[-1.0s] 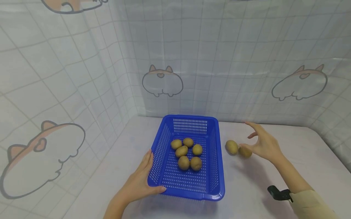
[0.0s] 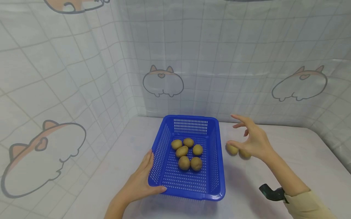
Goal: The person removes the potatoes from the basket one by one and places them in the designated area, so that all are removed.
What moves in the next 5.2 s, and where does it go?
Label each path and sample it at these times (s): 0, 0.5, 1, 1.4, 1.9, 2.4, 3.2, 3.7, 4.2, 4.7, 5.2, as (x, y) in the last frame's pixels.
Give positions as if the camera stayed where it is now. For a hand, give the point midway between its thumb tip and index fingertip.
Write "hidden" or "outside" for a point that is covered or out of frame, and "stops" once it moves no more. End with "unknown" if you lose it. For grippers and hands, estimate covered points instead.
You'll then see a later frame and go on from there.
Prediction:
right hand: (227, 131) (222, 130) (213, 130) (204, 131) (191, 132) (175, 132) (162, 136) (162, 138) (165, 140) (167, 144) (168, 144)

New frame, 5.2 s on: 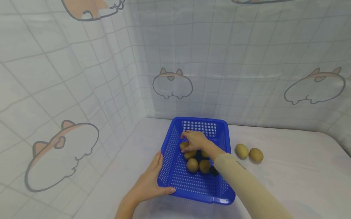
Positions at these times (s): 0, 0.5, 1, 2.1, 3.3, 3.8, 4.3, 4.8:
yellow potato: (184, 147) (182, 147) (181, 148) (184, 132) (195, 126) (209, 124) (217, 124) (226, 125)
right hand: (177, 146) (174, 149) (174, 152) (176, 135) (187, 128) (201, 127) (209, 126) (218, 127)

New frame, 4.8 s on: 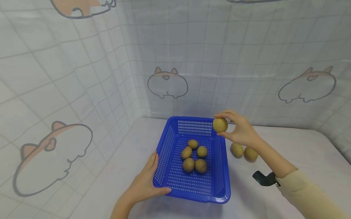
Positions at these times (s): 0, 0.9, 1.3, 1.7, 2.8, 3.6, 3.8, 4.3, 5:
yellow potato: (220, 125) (241, 130) (251, 132) (259, 134) (272, 144) (266, 155) stops
right hand: (213, 127) (235, 131) (244, 133) (252, 137) (265, 147) (260, 157) (260, 156) (259, 154) (257, 135)

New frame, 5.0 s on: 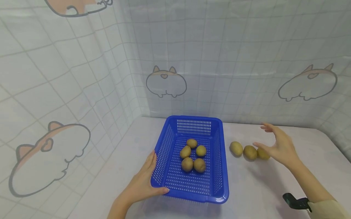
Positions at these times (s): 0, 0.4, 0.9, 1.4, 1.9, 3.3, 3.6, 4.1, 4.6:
right hand: (256, 135) (245, 132) (237, 130) (223, 128) (212, 128) (180, 131) (171, 136) (162, 143) (165, 145)

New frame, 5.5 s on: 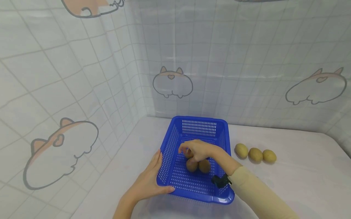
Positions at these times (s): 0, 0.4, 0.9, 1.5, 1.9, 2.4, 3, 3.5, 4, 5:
brownish potato: (191, 165) (191, 165) (191, 166) (184, 158) (185, 147) (194, 141) (207, 135) (220, 133) (236, 133) (269, 143)
right hand: (180, 160) (184, 167) (186, 172) (177, 162) (175, 151) (185, 145) (199, 139) (211, 136) (228, 137) (262, 146)

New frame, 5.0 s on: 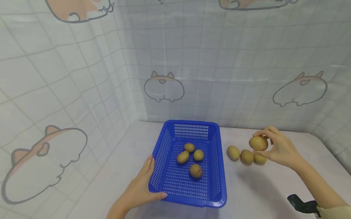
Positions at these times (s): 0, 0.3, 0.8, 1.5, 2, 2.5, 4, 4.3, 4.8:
brownish potato: (258, 144) (265, 146) (271, 148) (279, 153) (275, 158) stops
right hand: (252, 147) (258, 150) (265, 151) (272, 155) (268, 159) (268, 159) (263, 145) (248, 140) (225, 140)

